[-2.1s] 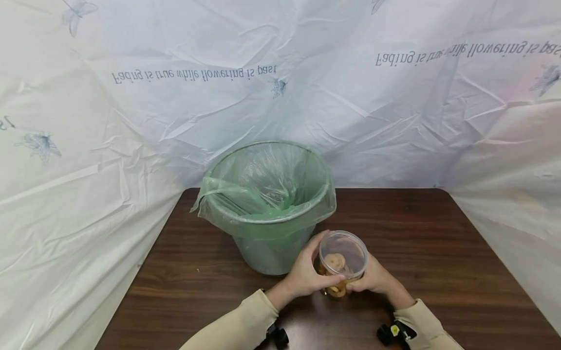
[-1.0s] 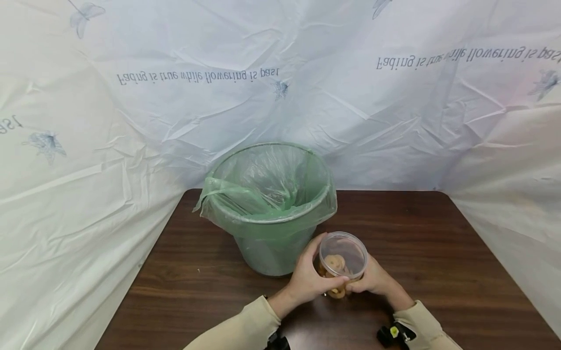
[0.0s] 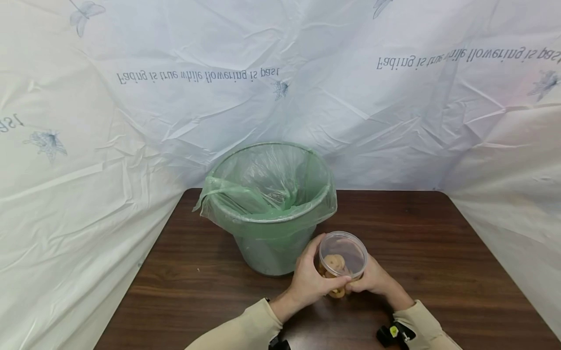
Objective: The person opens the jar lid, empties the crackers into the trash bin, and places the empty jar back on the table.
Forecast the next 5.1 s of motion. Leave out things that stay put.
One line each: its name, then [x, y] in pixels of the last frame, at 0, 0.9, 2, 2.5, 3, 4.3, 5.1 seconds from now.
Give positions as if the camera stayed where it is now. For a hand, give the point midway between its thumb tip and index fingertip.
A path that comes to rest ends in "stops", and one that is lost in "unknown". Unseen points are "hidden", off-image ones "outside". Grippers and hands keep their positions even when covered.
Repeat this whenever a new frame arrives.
left hand: [342, 256] [344, 257] [345, 257] [345, 257] [344, 257] [339, 253] [336, 247]

